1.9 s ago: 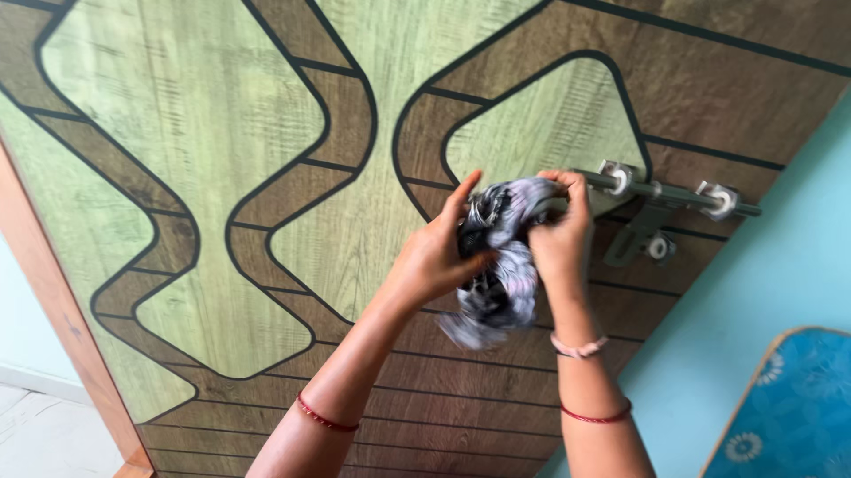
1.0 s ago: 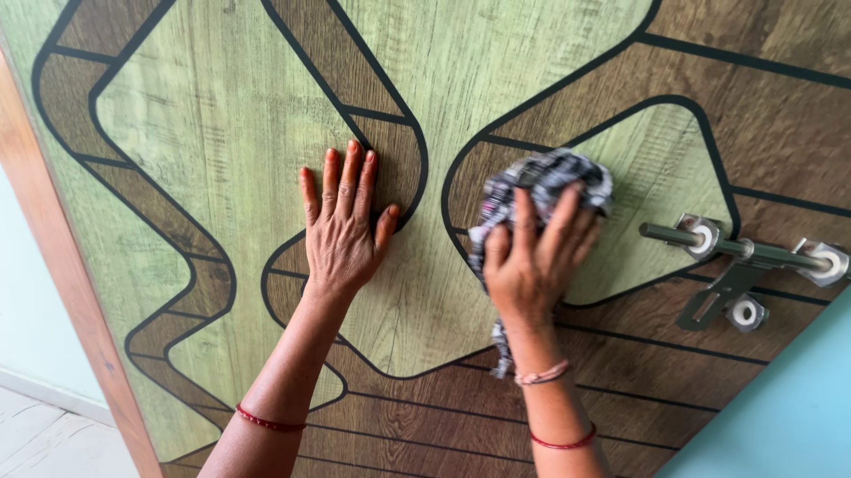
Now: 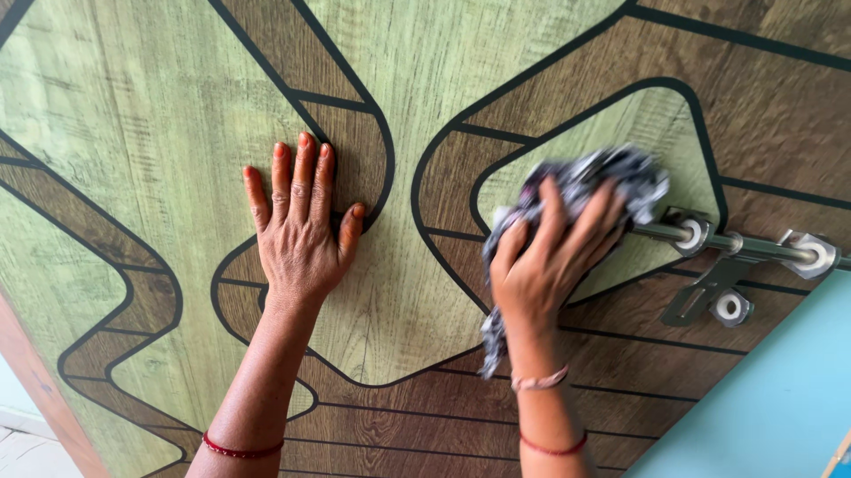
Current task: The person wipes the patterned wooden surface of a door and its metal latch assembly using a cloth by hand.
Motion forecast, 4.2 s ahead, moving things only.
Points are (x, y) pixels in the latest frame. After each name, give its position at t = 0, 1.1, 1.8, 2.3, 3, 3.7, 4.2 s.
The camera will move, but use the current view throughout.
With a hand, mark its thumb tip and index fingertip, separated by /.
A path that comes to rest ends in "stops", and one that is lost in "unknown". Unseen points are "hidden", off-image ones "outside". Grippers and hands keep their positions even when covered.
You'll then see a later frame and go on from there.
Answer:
black and grey patterned cloth: (578, 206) (486, 239) (530, 305) (549, 259) (505, 292) (463, 152) (439, 182)
left hand: (359, 200)/(320, 145) (355, 201)/(316, 143) (348, 197)/(312, 143) (350, 199)/(314, 144) (349, 202)/(309, 146) (344, 202)/(317, 144) (462, 249)/(452, 173)
right hand: (534, 221)/(558, 178) (434, 269)/(457, 228) (484, 318)/(512, 289) (505, 270)/(521, 247) (463, 310)/(479, 283) (432, 182)/(430, 129) (458, 219)/(486, 153)

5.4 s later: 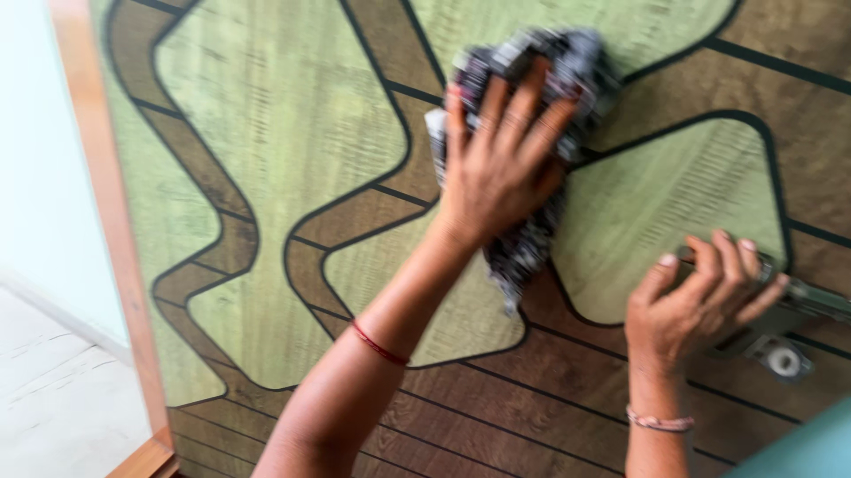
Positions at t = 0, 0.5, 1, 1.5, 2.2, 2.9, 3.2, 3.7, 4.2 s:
black and grey patterned cloth: (521, 119) (211, 72) (216, 111) (533, 198) (185, 166) (533, 263) (509, 266) (264, 229) (440, 261)
left hand: (558, 164)/(569, 98) (240, 78)/(199, 17) (255, 115)/(202, 75) (571, 245)/(584, 186) (217, 169)/(171, 121) (564, 306)/(579, 256) (532, 307)/(552, 267) (298, 245)/(274, 206) (479, 301)/(468, 254)
right hand: (679, 259)/(689, 246) (683, 263)/(696, 248) (671, 252)/(694, 224) (680, 257)/(690, 233) (658, 267)/(683, 237) (650, 274)/(635, 243) (649, 277)/(633, 243) (645, 275)/(629, 243) (631, 284)/(625, 253)

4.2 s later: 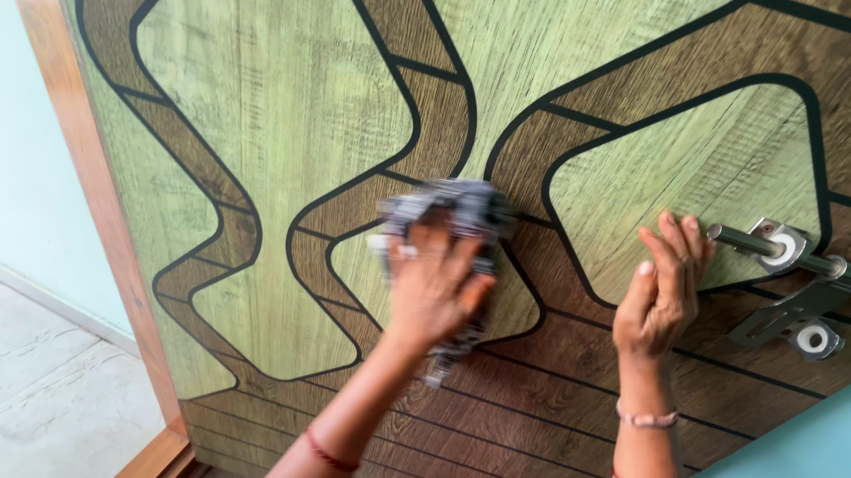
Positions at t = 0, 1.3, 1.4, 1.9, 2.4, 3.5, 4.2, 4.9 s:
black and grey patterned cloth: (445, 239) (645, 321) (689, 312) (555, 291) (678, 320) (579, 341) (626, 386) (590, 326)
metal sliding bolt with hasp: (827, 266) (827, 266) (827, 266) (827, 266) (827, 266) (836, 289) (836, 301) outside
green and brown patterned wooden door: (432, 232) (432, 232) (432, 232) (432, 232) (432, 232) (432, 253) (443, 264) (428, 263)
left hand: (487, 279)/(475, 231) (487, 320)/(505, 236) (491, 332)/(499, 241) (491, 326)/(500, 244) (494, 320)/(496, 249) (705, 289)/(744, 234) (691, 292)/(754, 245) (496, 350)/(497, 301)
right hand: (649, 257)/(643, 224) (616, 339)/(621, 300) (638, 325)/(659, 285) (526, 321)/(523, 286) (626, 322)/(661, 293) (524, 359)/(557, 326) (543, 369)/(562, 344) (544, 353)/(547, 324)

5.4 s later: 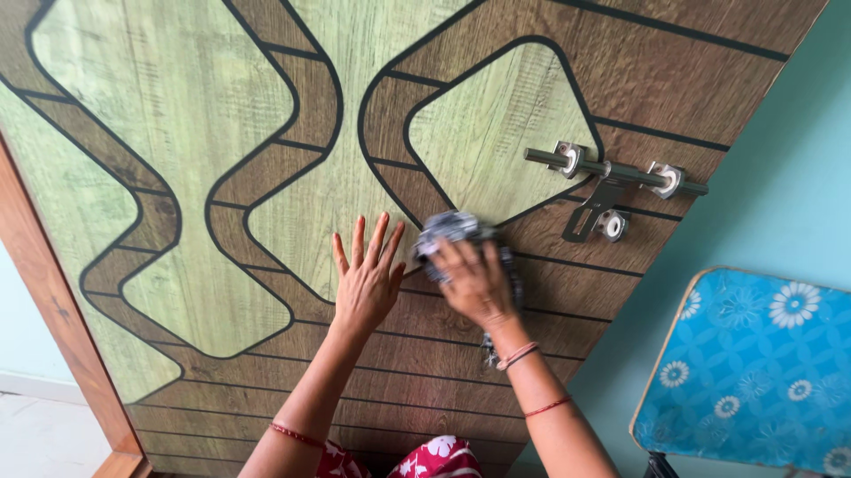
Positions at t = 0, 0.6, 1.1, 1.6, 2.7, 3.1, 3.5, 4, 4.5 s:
black and grey patterned cloth: (463, 252) (534, 259) (541, 274) (544, 282) (543, 233) (572, 238) (568, 236) (576, 222) (572, 215)
metal sliding bolt with hasp: (609, 170) (609, 177) (602, 171) (604, 170) (580, 164) stops
left hand: (403, 265)/(399, 222) (536, 200)/(565, 145) (540, 203)/(548, 143) (519, 166)/(541, 135) (529, 188)/(520, 131) (502, 181)/(515, 132) (506, 156)/(513, 143) (506, 156)/(509, 145) (507, 158)/(507, 149)
right hand: (437, 284)/(427, 251) (501, 279)/(505, 249) (517, 282)/(533, 253) (516, 294)/(522, 269) (506, 243)/(523, 207) (546, 233)/(574, 213) (545, 233)/(558, 210) (554, 227)/(563, 195) (566, 199)/(590, 156)

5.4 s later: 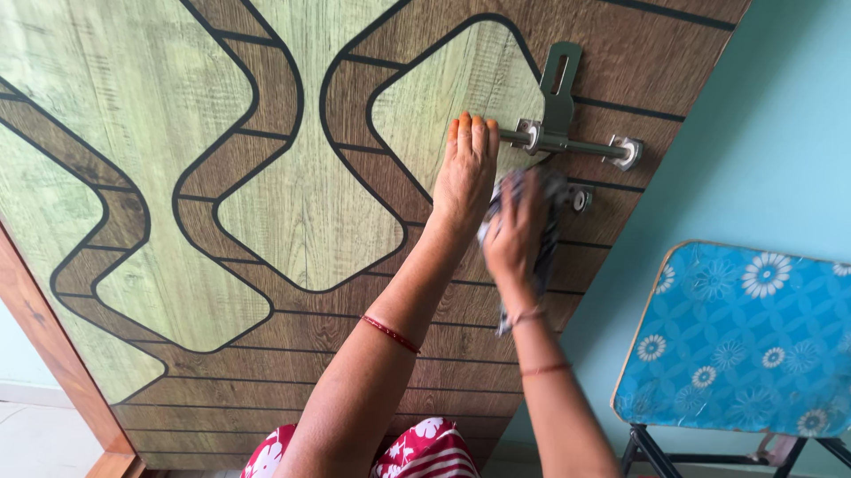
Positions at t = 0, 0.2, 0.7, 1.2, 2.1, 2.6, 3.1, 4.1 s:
black and grey patterned cloth: (525, 219) (549, 190) (566, 257) (568, 262) (536, 309) (624, 204) (564, 272) (611, 214)
left hand: (485, 154)/(487, 114) (485, 157)/(494, 109) (496, 162)/(491, 116) (487, 157)/(488, 113) (472, 161)/(477, 118) stops
right hand: (502, 208)/(508, 175) (526, 188)/(544, 165) (546, 249)/(566, 234) (542, 256)/(560, 242) (517, 304)/(541, 285) (601, 194)/(635, 170) (540, 268)/(565, 247) (589, 209)/(624, 182)

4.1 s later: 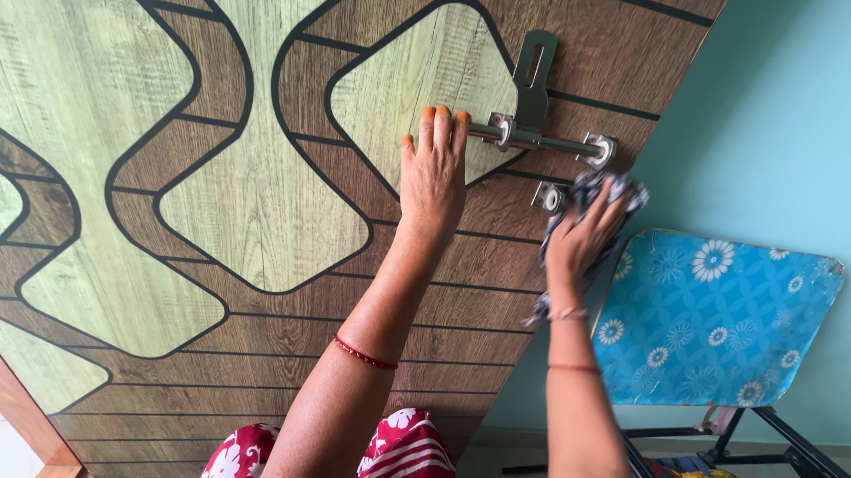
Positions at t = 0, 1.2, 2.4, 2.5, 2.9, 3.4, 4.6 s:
black and grey patterned cloth: (594, 212) (546, 260) (563, 229) (559, 243) (531, 271) (560, 246) (470, 279)
left hand: (448, 162)/(458, 111) (446, 163)/(455, 113) (446, 163)/(457, 110) (448, 164)/(458, 112) (449, 161)/(458, 112) (442, 162)/(458, 109) (359, 190)/(348, 146)
right hand: (572, 208)/(608, 180) (525, 252)/(543, 240) (544, 219)/(568, 203) (539, 226)/(563, 212) (509, 271)/(524, 246) (544, 242)/(566, 222) (446, 282)/(458, 260)

